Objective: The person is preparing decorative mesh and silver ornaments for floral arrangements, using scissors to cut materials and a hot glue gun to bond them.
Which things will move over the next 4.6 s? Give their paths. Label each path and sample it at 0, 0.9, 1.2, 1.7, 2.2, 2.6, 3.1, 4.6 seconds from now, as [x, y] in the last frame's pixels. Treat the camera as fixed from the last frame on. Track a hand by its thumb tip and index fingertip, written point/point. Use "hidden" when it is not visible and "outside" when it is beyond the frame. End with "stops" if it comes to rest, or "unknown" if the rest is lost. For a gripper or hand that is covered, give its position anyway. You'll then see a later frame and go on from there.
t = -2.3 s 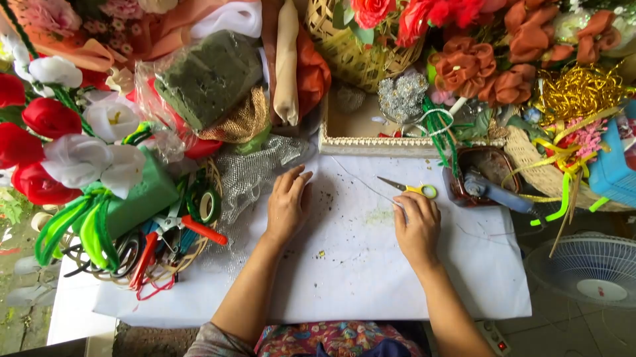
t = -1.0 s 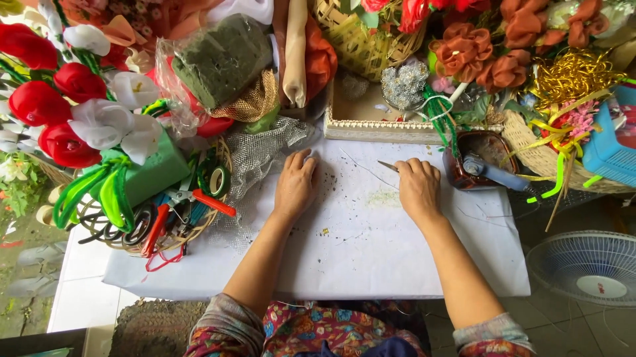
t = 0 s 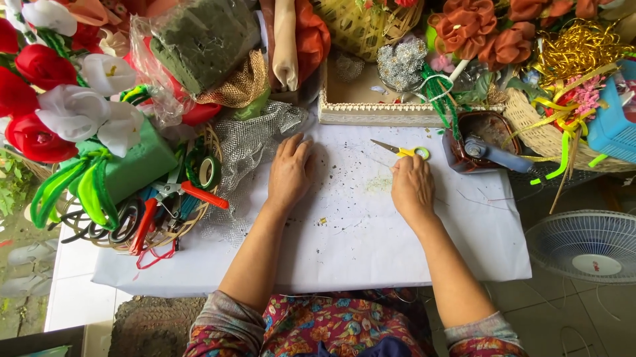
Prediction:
yellow-handled scissors: [402, 152] [389, 144] [385, 151] [394, 149] [400, 146] stops
thin dark wire: [370, 159] [357, 136] stops
silver mesh flower: [347, 66] [347, 66] [347, 66] [347, 66] [347, 66] [347, 66] [347, 66] [365, 106]
left hand: [313, 156]/[311, 144] [305, 148]/[302, 133] [281, 142]/[273, 126] [295, 147]/[289, 132] [293, 140]/[292, 127] [281, 138]/[254, 107] [255, 133]/[219, 117] [299, 147]/[300, 132]
right hand: [397, 170]/[399, 170] [389, 149]/[393, 146] [389, 156]/[385, 154] [402, 143]/[399, 142] [398, 147]/[400, 140] [397, 146]/[401, 140] [401, 143]/[402, 137] [368, 113]/[366, 108]

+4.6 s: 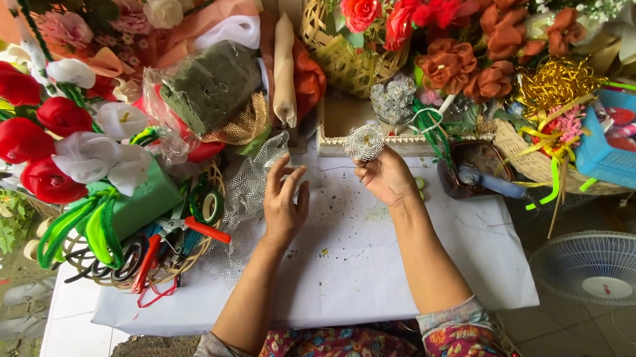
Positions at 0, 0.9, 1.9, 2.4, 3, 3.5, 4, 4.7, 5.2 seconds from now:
silver mesh flower: [365, 142] [319, 178] [310, 172] [308, 173] [352, 123] [370, 102] [368, 104] stops
small silver bud ornament: hidden hidden hidden [337, 106] [385, 136] [398, 145] [400, 144] [361, 165] [351, 169]
left hand: [303, 181]/[305, 168] [309, 180]/[308, 177] [299, 175]/[301, 174] [300, 175]/[300, 175] [340, 127]/[338, 124] [356, 102]/[356, 103] [366, 106]/[363, 87] [358, 168]/[358, 164] [351, 172]/[349, 169]
right hand: [368, 147]/[366, 143] [339, 183]/[338, 173] [341, 110]/[334, 104] [343, 107]/[340, 106] [394, 138]/[391, 130] [402, 153]/[411, 140] [408, 150]/[409, 145] [370, 164]/[367, 161] [355, 171]/[355, 170]

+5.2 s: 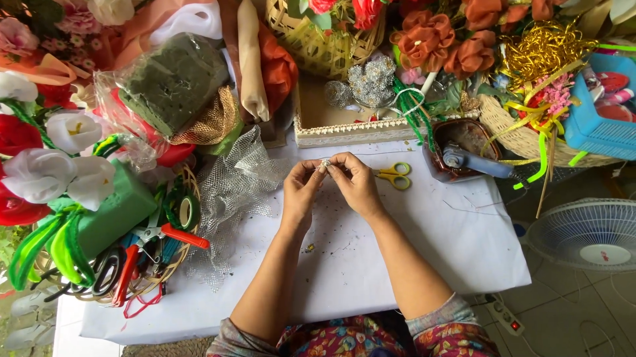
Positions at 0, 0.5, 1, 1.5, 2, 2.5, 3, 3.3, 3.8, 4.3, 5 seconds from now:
yellow-handled scissors: [386, 175] [386, 175] [386, 175] [386, 175] [386, 175] [386, 175] [386, 175] [386, 175] [385, 174] [382, 189] [344, 208]
small silver bud ornament: [325, 164] [295, 162] [322, 174] hidden hidden hidden hidden hidden hidden hidden hidden
long gold wire strand: hidden hidden hidden hidden [524, 69] [510, 118] [388, 180] [375, 157] [367, 155] [360, 155] [358, 158]
left hand: [326, 167]/[324, 163] [291, 162]/[295, 163] [319, 175]/[318, 175] [317, 178]/[315, 169] [317, 173]/[314, 167] [322, 171]/[326, 162] [355, 200]/[359, 205] [337, 184]/[338, 184] [324, 181]/[327, 177] [316, 178]/[317, 173] [320, 183]/[318, 169]
right hand: [329, 165]/[329, 163] [347, 154]/[347, 143] [462, 113]/[460, 107] [509, 74]/[502, 65] [529, 64]/[531, 60] [500, 100]/[487, 103] [341, 226]/[331, 223] [360, 222]/[350, 212] [400, 188]/[394, 177] [397, 206]/[391, 190] [344, 226]/[339, 214]

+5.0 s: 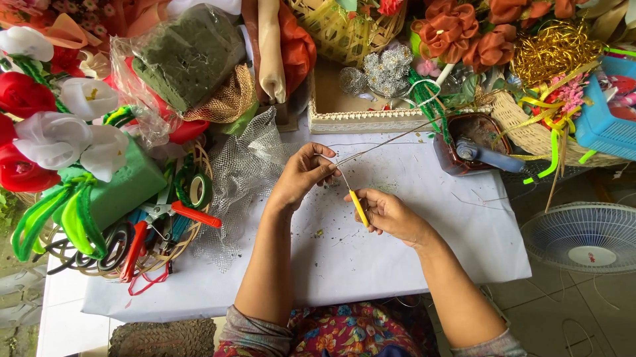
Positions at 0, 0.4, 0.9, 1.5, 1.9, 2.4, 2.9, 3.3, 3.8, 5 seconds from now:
yellow-handled scissors: [354, 197] [354, 189] [353, 185] [349, 186] [348, 185] [350, 185] [353, 186] [355, 185] [388, 165] [374, 162]
long gold wire strand: [383, 144] [381, 139] [380, 138] [377, 137] [381, 146] [382, 148] [384, 150] [392, 149] [392, 149] [405, 144]
left hand: [337, 169]/[335, 156] [331, 163]/[333, 156] [326, 156]/[330, 146] [328, 156]/[330, 151] [329, 155]/[330, 150] [333, 155]/[334, 159] [340, 161]/[340, 163] [332, 154]/[342, 159] [344, 165]/[342, 162] [360, 174]/[363, 166]
right hand: [358, 213]/[352, 202] [359, 207]/[350, 194] [358, 204]/[350, 190] [352, 206]/[344, 190] [350, 206]/[344, 190] [352, 204]/[350, 188] [359, 205]/[357, 184] [360, 206]/[360, 186] [398, 179]/[395, 158] [382, 172]/[372, 154]

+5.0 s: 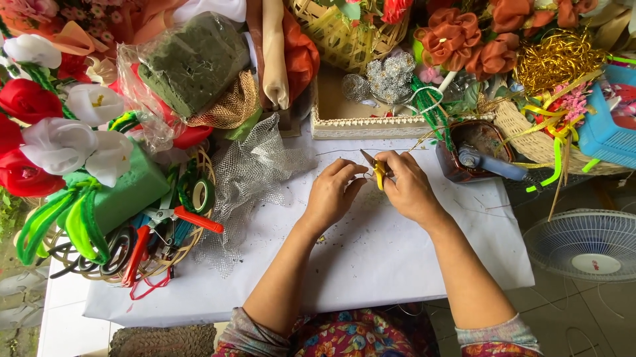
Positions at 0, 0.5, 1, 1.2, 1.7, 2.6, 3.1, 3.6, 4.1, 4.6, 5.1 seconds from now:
yellow-handled scissors: [377, 168] [374, 170] [370, 173] [386, 172] [362, 201] [361, 196] [388, 181] [382, 184] stops
short gold wire piece: hidden hidden hidden hidden hidden hidden [357, 169] [370, 178] [367, 200] [361, 206] [360, 210]
left hand: [363, 179]/[366, 172] [365, 181]/[364, 177] [357, 180]/[357, 180] [350, 174]/[350, 175] [347, 168]/[347, 168] [351, 170]/[350, 172] [356, 170]/[357, 171] [368, 178]/[367, 179] [367, 198]/[365, 201] [360, 205]/[360, 209] [360, 210]/[360, 213]
right hand: [384, 178]/[375, 160] [384, 178]/[374, 163] [377, 177]/[369, 165] [376, 177]/[387, 163] [352, 222]/[358, 210] [354, 211]/[357, 201] [391, 198]/[399, 184] [397, 178]/[395, 175] [374, 198]/[372, 196] [368, 205]/[365, 206] [368, 209]/[365, 210]

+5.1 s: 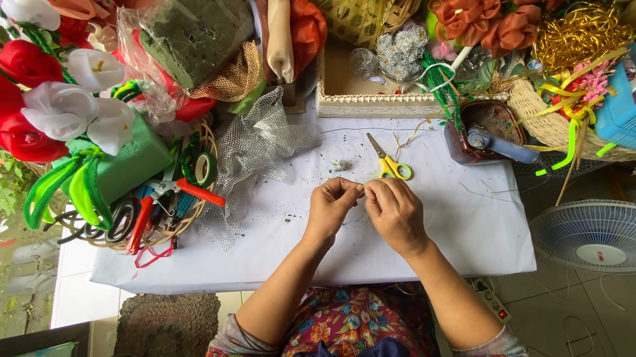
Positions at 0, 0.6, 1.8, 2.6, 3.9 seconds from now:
short gold wire piece: [363, 187] [363, 188] [356, 202] [357, 193] [317, 174]
left hand: [363, 187]/[362, 191] [367, 192]/[367, 182] [361, 202]/[356, 208] [355, 189]/[357, 194] [309, 169]/[317, 173]
right hand: [370, 186]/[367, 187] [367, 191]/[366, 190] [358, 197]/[357, 195] [362, 192]/[363, 196] [343, 174]/[341, 158]

